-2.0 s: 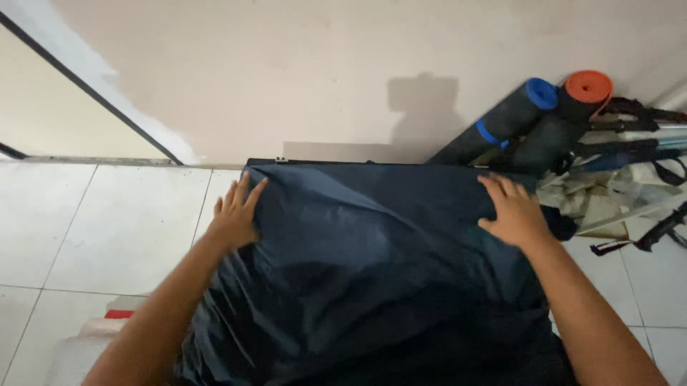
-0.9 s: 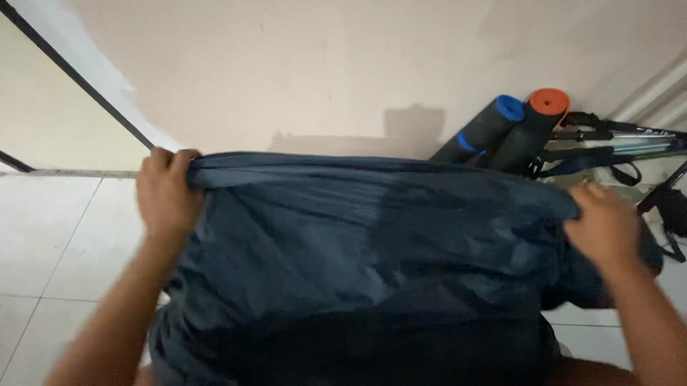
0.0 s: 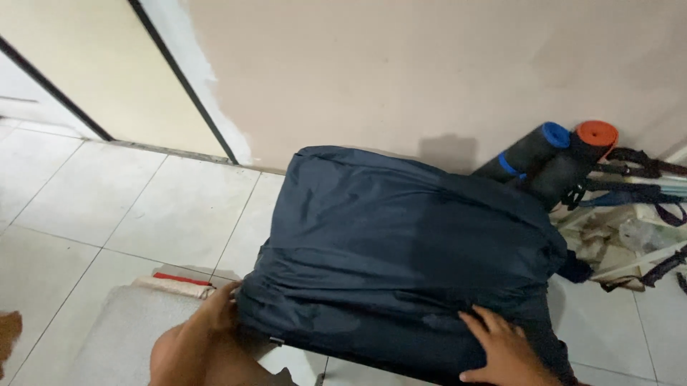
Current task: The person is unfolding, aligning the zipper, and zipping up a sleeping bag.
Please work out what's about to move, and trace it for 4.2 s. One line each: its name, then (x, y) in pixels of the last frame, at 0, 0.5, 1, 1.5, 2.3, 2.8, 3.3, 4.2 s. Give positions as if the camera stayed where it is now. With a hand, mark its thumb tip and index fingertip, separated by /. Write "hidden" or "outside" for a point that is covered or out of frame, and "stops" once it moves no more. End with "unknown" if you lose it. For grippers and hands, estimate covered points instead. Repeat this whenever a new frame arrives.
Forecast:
navy blue sleeping bag: (403, 263) (386, 249) (396, 245) (406, 248) (404, 245) (408, 246) (434, 222) (456, 159)
left hand: (243, 281)/(251, 293) (243, 286)/(243, 285) (211, 268)/(216, 265) (252, 282)/(245, 258) (296, 257)/(306, 251) (301, 250)/(299, 238) (274, 165)/(271, 145) (171, 54)/(204, 34)
right hand: (459, 379)/(458, 311) (531, 326)/(519, 303) (559, 316)/(555, 282) (563, 311)/(551, 299) (515, 308)/(518, 296) (515, 296)/(515, 282) (640, 223)/(622, 208) outside

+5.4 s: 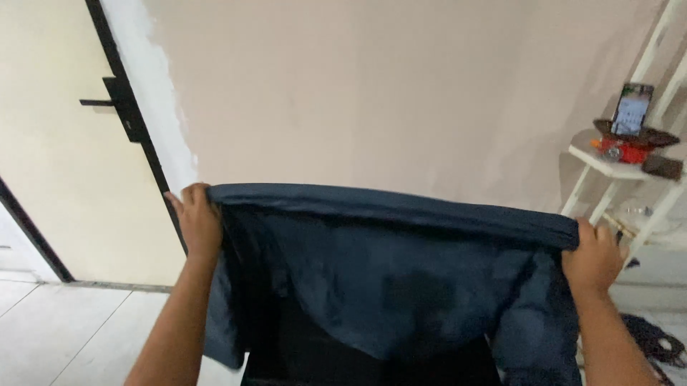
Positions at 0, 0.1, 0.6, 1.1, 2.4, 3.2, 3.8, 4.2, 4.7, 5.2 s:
navy blue sleeping bag: (392, 268) (380, 254) (398, 292) (382, 257) (376, 330) (337, 375) (350, 362) (336, 352) (347, 327) (364, 345)
left hand: (209, 205)/(208, 188) (221, 212)/(219, 192) (227, 245)/(214, 227) (162, 232)/(173, 213) outside/(264, 379) outside (245, 344)/(248, 305) (231, 319)/(228, 313) (283, 316)/(276, 299) (237, 368)/(213, 384)
right hand: (573, 249)/(579, 219) (560, 259)/(556, 263) (574, 280)/(567, 276) (594, 235)/(596, 235) (383, 334)/(363, 310) outside (339, 324)/(335, 303) (375, 296)/(378, 286) (373, 301)/(374, 285) (451, 323)/(462, 315)

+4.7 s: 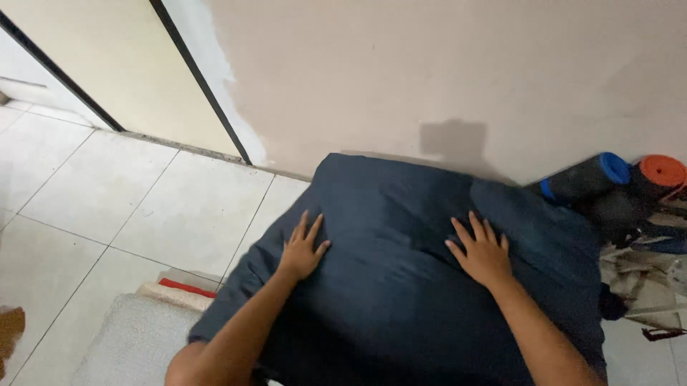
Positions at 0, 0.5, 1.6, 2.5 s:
navy blue sleeping bag: (408, 268) (426, 295) (437, 291) (407, 315)
left hand: (330, 240)/(322, 215) (274, 287)/(251, 287) (162, 277)/(159, 285) (101, 249)/(105, 243)
right hand: (449, 243)/(453, 220) (556, 300)/(572, 288) outside outside

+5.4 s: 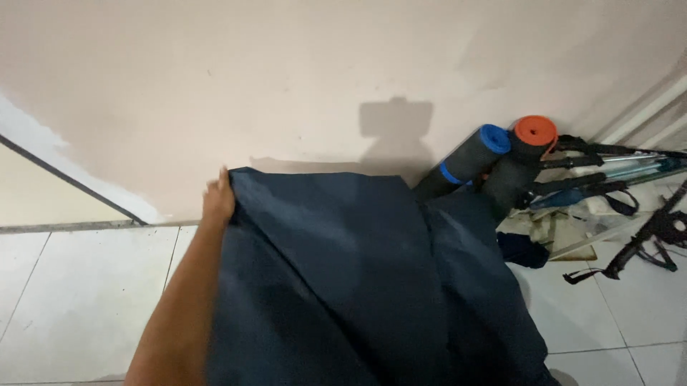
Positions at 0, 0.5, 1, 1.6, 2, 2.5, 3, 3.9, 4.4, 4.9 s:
navy blue sleeping bag: (365, 281) (380, 311) (401, 349) (413, 363) (391, 345) (410, 337) (306, 355) outside outside outside
left hand: (229, 185)/(223, 170) (269, 252)/(231, 227) outside outside outside/(163, 381) outside outside outside outside outside

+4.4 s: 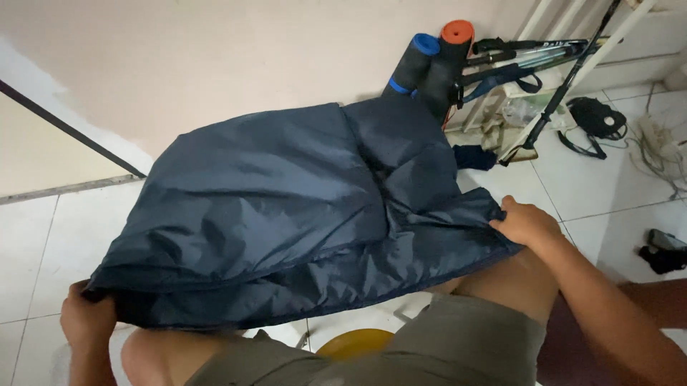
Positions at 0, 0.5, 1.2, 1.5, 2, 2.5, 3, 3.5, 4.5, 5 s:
navy blue sleeping bag: (306, 214) (301, 213) (301, 218) (304, 216) (307, 215) (317, 214) (313, 181) (323, 202) (314, 209) (326, 216)
left hand: (104, 300)/(94, 285) (69, 329)/(65, 311) (385, 243)/(385, 211) (406, 169)/(401, 162) (378, 244)/(382, 210) (161, 310)/(143, 294) (70, 274)/(53, 252) (136, 263)/(147, 253) (153, 272)/(177, 275) (212, 274)/(197, 273)
right hand: (490, 221)/(503, 209) (529, 208)/(541, 202) (486, 212)/(489, 190) (444, 196)/(443, 197) (426, 187)/(438, 185) (435, 193)/(447, 209) (490, 151)/(517, 139) (483, 202)/(481, 197) (448, 207)/(457, 212) (450, 246)/(451, 235)

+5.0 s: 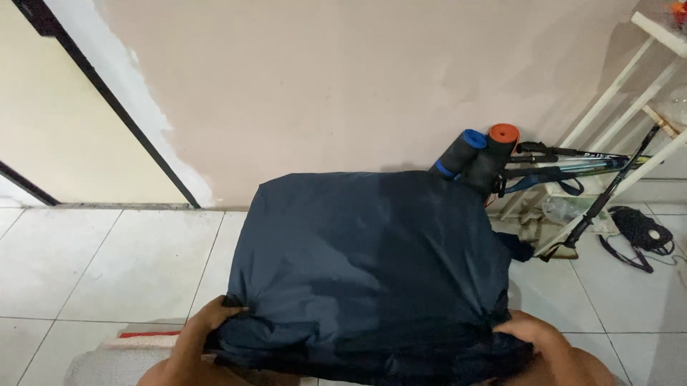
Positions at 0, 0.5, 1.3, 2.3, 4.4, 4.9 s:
navy blue sleeping bag: (365, 273) (377, 221) (367, 275) (373, 265) (388, 264) (387, 262)
left hand: (250, 308)/(234, 304) (216, 186)/(204, 194) (222, 309)/(197, 316) (239, 285)/(238, 284) (239, 309)/(236, 300) (235, 304)/(232, 309)
right hand: (486, 329)/(486, 318) (534, 188)/(540, 192) (504, 313)/(519, 309) (501, 305)/(501, 309) (515, 273)/(523, 281) (525, 315)/(527, 312)

